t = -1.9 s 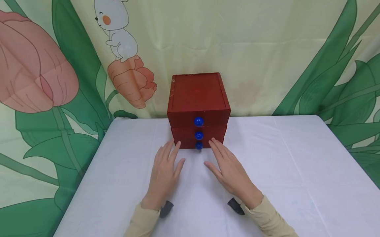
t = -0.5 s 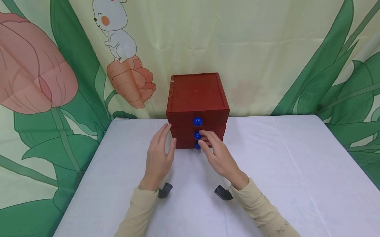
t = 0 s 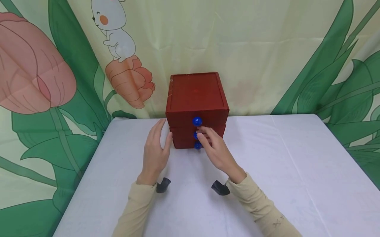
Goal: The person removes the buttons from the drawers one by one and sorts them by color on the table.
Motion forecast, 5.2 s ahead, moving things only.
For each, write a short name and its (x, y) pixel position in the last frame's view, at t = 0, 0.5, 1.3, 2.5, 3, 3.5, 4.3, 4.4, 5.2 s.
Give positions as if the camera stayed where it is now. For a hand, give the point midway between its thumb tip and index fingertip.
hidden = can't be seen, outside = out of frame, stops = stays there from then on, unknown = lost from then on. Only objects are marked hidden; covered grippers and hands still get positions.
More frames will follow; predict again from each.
red drawer with blue knob: (197, 118) (197, 118) (197, 118) (198, 119) (198, 119) (198, 122) (198, 125) (198, 125) (198, 129)
left hand: (170, 126) (170, 120) (171, 111) (171, 103) stops
right hand: (199, 132) (198, 129) (196, 123) (195, 122) (196, 123) (196, 127) (196, 130) (196, 131) (196, 135)

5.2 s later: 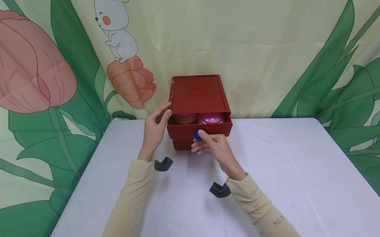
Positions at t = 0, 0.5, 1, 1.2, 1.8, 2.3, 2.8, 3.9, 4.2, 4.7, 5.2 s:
red drawer with blue knob: (200, 131) (200, 133) (201, 136) (201, 137) (201, 139) (201, 140) (201, 142) stops
right hand: (198, 137) (197, 141) (198, 144) (198, 145) (199, 148) (199, 151) (199, 154) (199, 159) (199, 159) (202, 157) (209, 155)

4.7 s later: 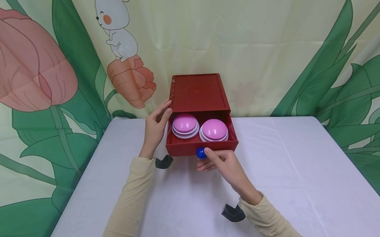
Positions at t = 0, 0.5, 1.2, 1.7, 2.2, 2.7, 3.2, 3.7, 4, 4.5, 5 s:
right hand: (202, 155) (209, 153) (220, 142) (223, 131) (221, 126) (217, 125) (215, 125) (213, 129) (212, 131) stops

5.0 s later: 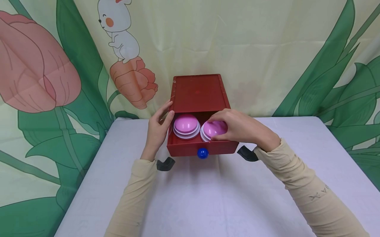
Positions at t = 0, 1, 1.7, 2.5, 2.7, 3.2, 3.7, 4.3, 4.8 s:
pink button with white base: (214, 130) (218, 124) (223, 118) (236, 118) (239, 118) (245, 117) (249, 117) (251, 122) (252, 125)
right hand: (212, 132) (218, 124) (224, 117) (237, 115) (240, 115) (247, 115) (250, 115) (252, 119) (253, 121)

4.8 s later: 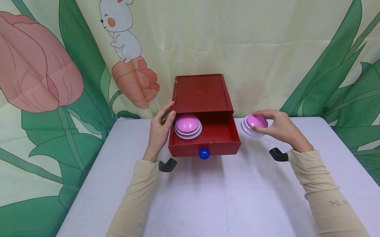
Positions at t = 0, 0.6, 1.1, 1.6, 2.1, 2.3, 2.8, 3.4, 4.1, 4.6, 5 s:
pink button with white base: (255, 126) (255, 129) (255, 132) (254, 135) stops
right hand: (256, 122) (256, 126) (255, 129) (254, 132) (254, 134) (253, 134) (253, 130) (247, 120) (239, 112) (222, 119) (210, 122)

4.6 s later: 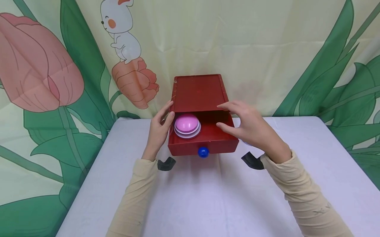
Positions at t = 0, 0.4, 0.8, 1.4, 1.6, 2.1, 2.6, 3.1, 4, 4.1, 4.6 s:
right hand: (220, 117) (209, 121) (199, 123) (189, 126) (187, 125) (187, 124) (187, 126) (187, 126) (186, 127) (187, 127) (191, 126)

